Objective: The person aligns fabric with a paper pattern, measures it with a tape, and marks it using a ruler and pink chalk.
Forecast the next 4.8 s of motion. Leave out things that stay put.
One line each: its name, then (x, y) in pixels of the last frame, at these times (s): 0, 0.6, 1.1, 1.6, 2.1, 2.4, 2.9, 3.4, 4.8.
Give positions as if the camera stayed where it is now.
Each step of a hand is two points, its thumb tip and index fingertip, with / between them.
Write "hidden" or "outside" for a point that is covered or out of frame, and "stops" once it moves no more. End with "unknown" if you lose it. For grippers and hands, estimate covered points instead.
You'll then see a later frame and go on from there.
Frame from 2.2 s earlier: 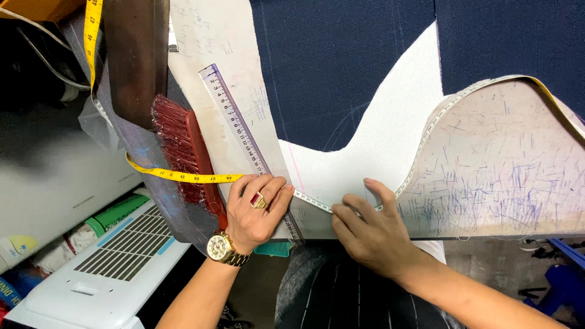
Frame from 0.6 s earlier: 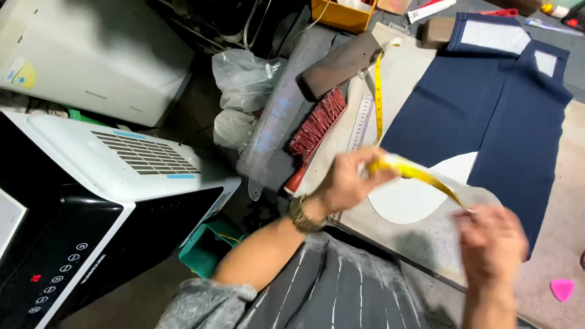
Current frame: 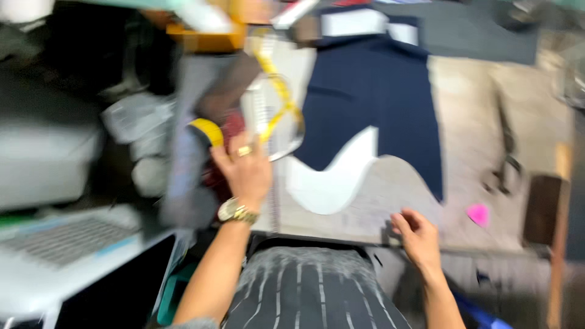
yellow and white measuring tape: (279, 114) (261, 57) stops
navy fabric piece: (370, 101) (402, 97) (387, 103) (396, 11) (340, 134) (340, 135) (333, 152) (324, 145) (317, 129)
clear plastic ruler: (265, 146) (265, 146) (265, 146) (265, 146) (265, 146) (265, 146) (265, 146) (265, 146) (285, 289)
left hand: (264, 150)/(264, 141) (412, 48)/(429, 37) (409, 19)/(406, 19) outside (277, 169)/(279, 162) (348, 152)/(350, 145) (374, 89)/(373, 71) (405, 203)/(415, 198) (308, 319)/(312, 316)
right hand: (396, 217)/(400, 214) (462, 177)/(466, 175) (449, 171)/(455, 173) outside (456, 211)/(447, 201) (466, 195)/(468, 190) (430, 215)/(429, 211) (440, 221)/(440, 217) (482, 234)/(491, 219)

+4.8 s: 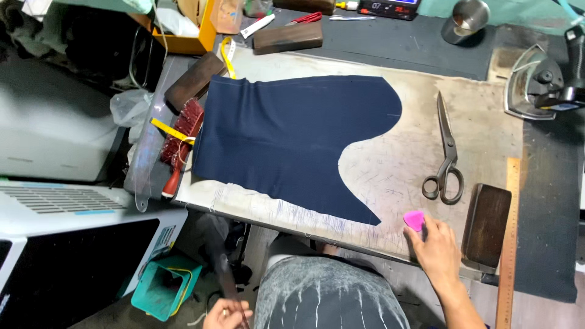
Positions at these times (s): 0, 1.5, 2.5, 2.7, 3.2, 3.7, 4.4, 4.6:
clear plastic ruler: (224, 270) (342, 120) (368, 125) stops
pink tailor's chalk: (414, 220) (363, 176) (378, 160) (368, 151) (370, 137) (370, 136) stops
left hand: (235, 299)/(240, 298) (336, 121)/(340, 118) (356, 128)/(364, 125) stops
right hand: (406, 231)/(420, 219) (355, 180)/(356, 179) (371, 170)/(378, 168) (362, 160)/(371, 160) (365, 143)/(370, 144) (365, 142)/(370, 144) (368, 138)/(372, 141) (368, 138)/(372, 140)

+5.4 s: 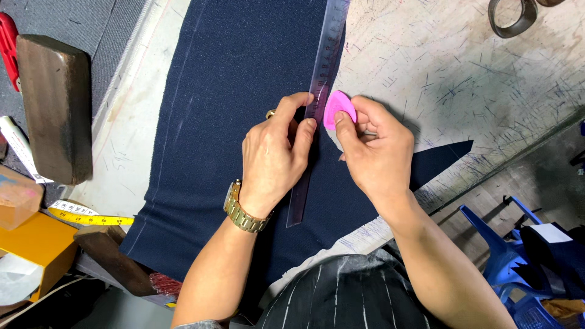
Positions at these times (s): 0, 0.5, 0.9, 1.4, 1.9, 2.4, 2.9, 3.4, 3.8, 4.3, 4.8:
clear plastic ruler: (317, 107) (313, 110) (314, 128) (315, 127) (311, 136) (314, 140) (315, 139) (316, 152) (315, 150) (316, 163) (318, 164)
pink tailor's chalk: (339, 109) (347, 121) (340, 116) (336, 114) (350, 130) (337, 123) (334, 121) (342, 134) (332, 130) (357, 143) (331, 141)
left hand: (309, 121)/(313, 98) (306, 132)/(309, 111) (307, 142)/(308, 122) (307, 143)/(308, 121) (304, 148)/(305, 128) (309, 151)/(308, 133) (309, 149)/(308, 132) (313, 164)/(309, 147) (312, 162)/(308, 146) (315, 176)/(307, 162) (318, 175)/(311, 160)
right hand: (341, 114)/(343, 102) (349, 125)/(351, 113) (343, 121)/(345, 109) (340, 118)/(344, 106) (354, 131)/(355, 121) (344, 129)/(344, 116) (339, 125)/(340, 113) (346, 138)/(346, 127) (339, 133)/(338, 121) (360, 149)/(361, 136) (337, 144)/(333, 129)

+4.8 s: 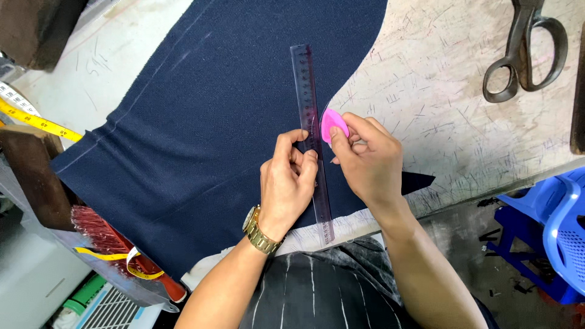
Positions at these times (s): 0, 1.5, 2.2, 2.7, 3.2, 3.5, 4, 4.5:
clear plastic ruler: (312, 144) (315, 156) (318, 165) (319, 166) (324, 172) (324, 173) (314, 185) (324, 197)
pink tailor's chalk: (334, 125) (327, 135) (331, 139) (327, 142) (335, 146) (329, 149) (376, 150) (400, 149)
left hand: (308, 155)/(306, 139) (312, 164)/(307, 149) (315, 174)/(309, 160) (315, 174)/(309, 160) (323, 180)/(313, 169) (322, 179)/(313, 168) (315, 190)/(304, 179) (319, 201)/(309, 190)
right hand: (338, 130)/(339, 116) (333, 139)/(335, 125) (337, 143)/(338, 127) (332, 145)/(332, 133) (341, 149)/(340, 137) (333, 151)/(330, 140) (376, 154)/(375, 138) (402, 152)/(405, 133)

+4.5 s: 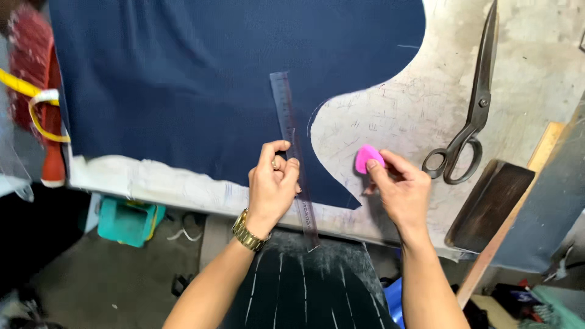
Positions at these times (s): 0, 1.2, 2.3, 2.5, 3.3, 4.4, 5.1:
clear plastic ruler: (294, 160) (305, 160) (308, 167) (308, 167) (311, 170) (315, 175) (239, 171)
pink tailor's chalk: (368, 159) (317, 130) (318, 137) (316, 137) (324, 146) (322, 153) (416, 210)
left hand: (289, 160)/(286, 148) (301, 165)/(300, 152) (306, 172)/(301, 161) (306, 170)/(301, 160) (310, 177)/(305, 167) (314, 180)/(307, 171) (247, 187)/(236, 172)
right hand: (369, 161)/(378, 151) (321, 133)/(323, 122) (322, 140)/(323, 128) (320, 140)/(321, 129) (326, 150)/(327, 137) (324, 157)/(322, 147) (421, 216)/(415, 202)

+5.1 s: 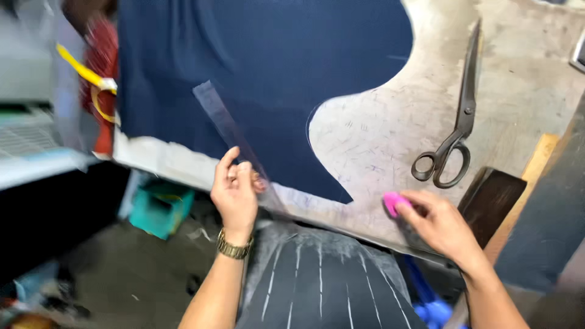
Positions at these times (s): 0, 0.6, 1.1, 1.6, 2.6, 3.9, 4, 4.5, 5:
clear plastic ruler: (242, 154) outside outside outside (200, 107) (201, 117) (200, 115) (196, 129) (196, 129)
pink tailor's chalk: (396, 204) (401, 217) stops
left hand: (247, 167)/(241, 155) (244, 5)/outside outside outside (195, 106)/(202, 93) (196, 131)/(192, 112) (203, 139)/(201, 125) (285, 184)/(284, 173) (289, 182)/(286, 172)
right hand: (398, 208)/(395, 195) (356, 224)/(367, 220) (279, 175)/(292, 178) (277, 169)/(294, 176) (333, 207)/(343, 203) (375, 215)/(381, 206) (370, 220)/(376, 213) (429, 163)/(441, 156) (431, 159)/(449, 144)

